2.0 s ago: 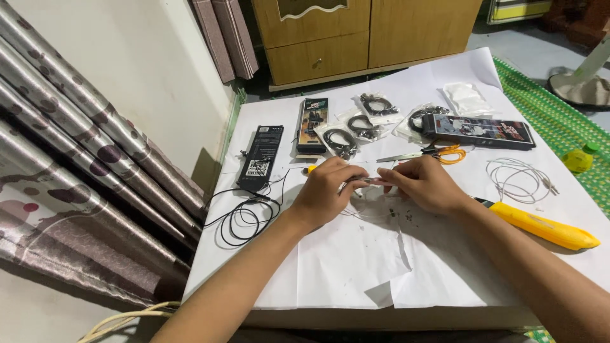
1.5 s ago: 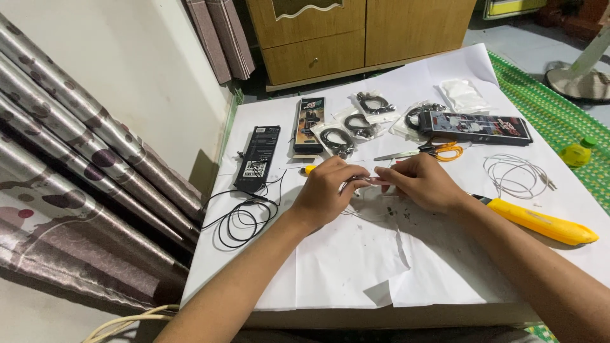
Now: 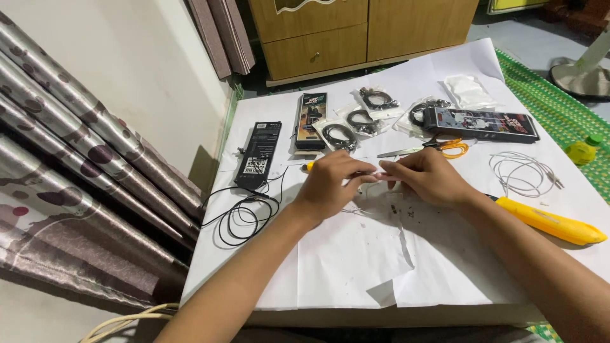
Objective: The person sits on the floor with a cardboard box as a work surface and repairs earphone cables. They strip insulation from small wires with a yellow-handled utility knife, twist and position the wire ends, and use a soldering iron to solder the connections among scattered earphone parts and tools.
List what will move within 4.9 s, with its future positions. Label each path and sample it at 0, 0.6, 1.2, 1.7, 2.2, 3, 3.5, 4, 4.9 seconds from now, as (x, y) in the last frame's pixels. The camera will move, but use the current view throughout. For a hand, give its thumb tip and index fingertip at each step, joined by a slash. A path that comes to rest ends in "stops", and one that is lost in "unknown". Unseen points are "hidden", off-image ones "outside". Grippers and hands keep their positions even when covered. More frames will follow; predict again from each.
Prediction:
pink soldering iron: (400, 175) (397, 175) (400, 176) (399, 175) (401, 173) (396, 160) stops
white wired earphones: (366, 185) (366, 184) (362, 185) (364, 185) (360, 184) (345, 171) stops
left hand: (375, 179)/(375, 170) (376, 179)/(375, 172) (373, 178)/(370, 171) (375, 179)/(374, 172) (372, 176)/(371, 169) (346, 150)/(341, 144) (340, 139)/(346, 150) (338, 139)/(343, 149) (344, 141)/(345, 151)
right hand: (384, 168)/(390, 192) (380, 168)/(386, 190) (383, 169)/(389, 192) (380, 172)/(385, 193) (387, 165)/(392, 190) (387, 153)/(391, 175) (382, 161)/(380, 156) stops

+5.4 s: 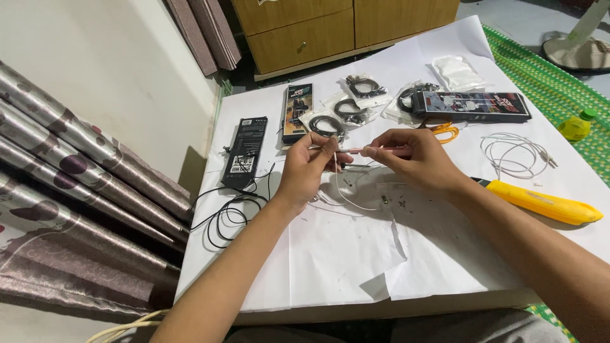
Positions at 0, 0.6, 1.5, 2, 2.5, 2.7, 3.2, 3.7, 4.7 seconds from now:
pink soldering iron: (381, 151) (383, 153) (392, 139) (388, 149) (390, 148) (389, 156) (388, 148) (391, 155) (387, 161)
white wired earphones: (336, 173) (343, 174) (335, 174) (335, 174) (338, 175) (336, 178) (336, 178) (338, 176) (347, 181)
left hand: (336, 137)/(333, 145) (343, 145)/(341, 152) (348, 156)/(349, 144) (349, 156)/(349, 147) (338, 142)/(350, 153) (339, 144)/(348, 155) (337, 146)/(347, 154) (349, 151)/(350, 160) (355, 163)/(345, 159)
right hand: (371, 159)/(370, 157) (369, 159)/(371, 159) (376, 135)/(376, 141) (373, 148)/(376, 156) (377, 142)/(377, 155) (372, 154)/(376, 167) (377, 143)/(380, 161) (373, 150)/(379, 169) (371, 160)/(378, 175)

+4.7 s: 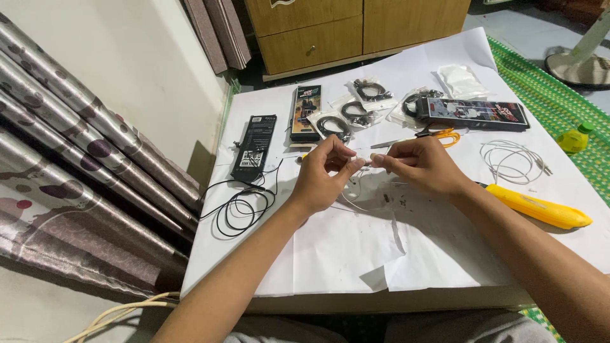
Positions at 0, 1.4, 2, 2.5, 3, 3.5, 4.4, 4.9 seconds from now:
right hand: (377, 161)/(383, 176) (380, 145)/(391, 172) (377, 154)/(389, 176) (379, 167)/(382, 167) (377, 169)/(377, 166) (378, 167)/(380, 167) (384, 162)/(384, 168) (380, 161)/(383, 167)

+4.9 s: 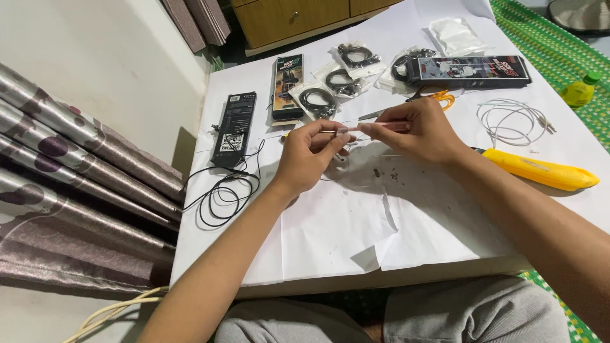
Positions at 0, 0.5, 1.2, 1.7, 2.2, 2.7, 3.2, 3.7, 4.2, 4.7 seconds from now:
yellow utility knife: (530, 167) (530, 167) (530, 167) (530, 167) (530, 167) (530, 167) (530, 167) (541, 167) (594, 196) (548, 299)
pink soldering iron: (383, 127) (382, 135) (383, 138) (383, 139) (383, 139) (383, 137) (440, 125) (453, 158) stops
white wired earphones: (341, 152) (339, 154) (342, 155) (339, 155) (339, 155) (342, 154) (357, 162) (407, 194) (414, 212) (426, 220)
left hand: (349, 139)/(349, 132) (348, 131)/(351, 127) (350, 131)/(350, 127) (349, 131)/(349, 127) (349, 132)/(349, 128) (351, 133)/(352, 128) (358, 159)/(353, 143) (452, 231)/(456, 222) (451, 240)/(455, 232) (451, 240)/(432, 193)
right hand: (368, 130)/(372, 136) (369, 136)/(387, 148) (370, 136)/(385, 150) (369, 137)/(390, 152) (369, 138)/(390, 151) (369, 136)/(391, 152) (433, 124)/(449, 134) (532, 187)/(553, 155) outside/(603, 204) (549, 325)/(526, 310)

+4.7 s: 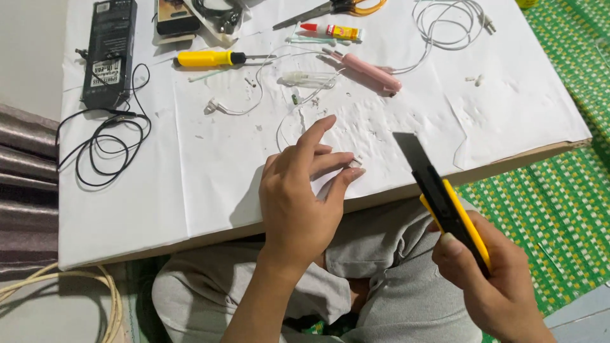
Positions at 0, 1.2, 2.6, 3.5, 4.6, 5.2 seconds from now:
yellow utility knife: (450, 217) (431, 219) (429, 224) (422, 220) (402, 207) (403, 205)
white wired earphones: (329, 152) (333, 147) (331, 141) stops
left hand: (358, 171)/(331, 118) (351, 168)/(338, 114) (356, 167)/(355, 152) (350, 165)/(354, 156) stops
right hand: (447, 241)/(432, 228) (438, 251)/(440, 204) (434, 257)/(439, 212) (424, 250)/(431, 206) (417, 248)/(408, 187) (416, 247)/(400, 185)

